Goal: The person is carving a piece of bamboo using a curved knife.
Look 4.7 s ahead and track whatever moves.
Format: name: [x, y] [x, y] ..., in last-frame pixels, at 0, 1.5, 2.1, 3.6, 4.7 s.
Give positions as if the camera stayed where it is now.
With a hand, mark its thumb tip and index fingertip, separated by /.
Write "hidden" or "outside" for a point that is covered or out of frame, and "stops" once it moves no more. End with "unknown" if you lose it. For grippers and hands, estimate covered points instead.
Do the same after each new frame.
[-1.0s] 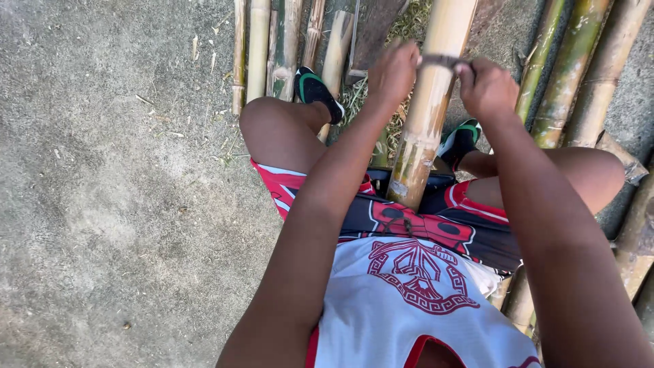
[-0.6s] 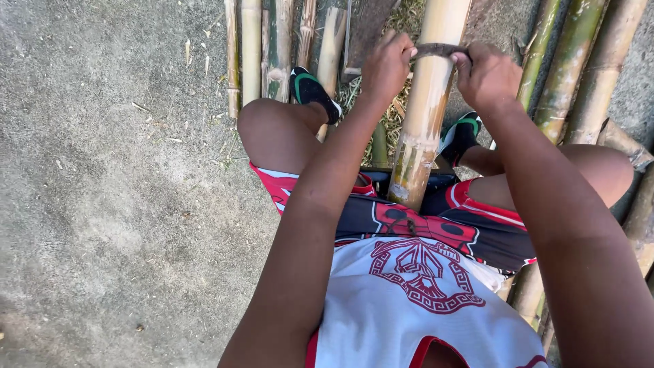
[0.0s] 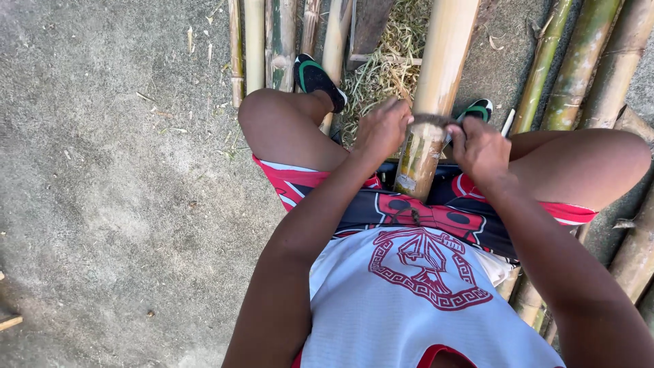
curved knife: [432, 120] [431, 89] [436, 66] [438, 87] [430, 138]
left hand: [411, 116]/[404, 117] [407, 85]/[403, 87] [410, 64]/[408, 66] [411, 82]/[410, 77] [404, 137]/[403, 134]
right hand: [450, 124]/[464, 132] [448, 97]/[460, 105] [449, 75]/[458, 84] [451, 94]/[460, 103] [447, 138]/[456, 143]

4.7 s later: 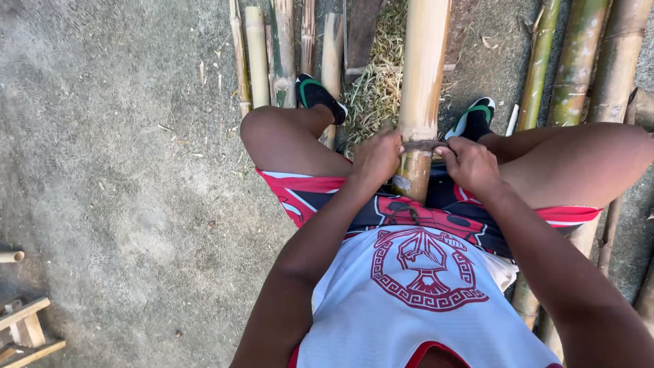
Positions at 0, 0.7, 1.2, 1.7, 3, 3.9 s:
curved knife: [424, 145] [411, 54] [417, 5] outside [412, 117] [414, 99]
left hand: [398, 146]/[397, 143] [431, 144]/[394, 115] [403, 55]/[387, 30] outside [391, 117]/[384, 120] [392, 97]/[385, 101]
right hand: [440, 144]/[451, 148] [441, 64]/[446, 69] [443, 12]/[450, 22] outside [432, 126]/[445, 132] [433, 105]/[447, 110]

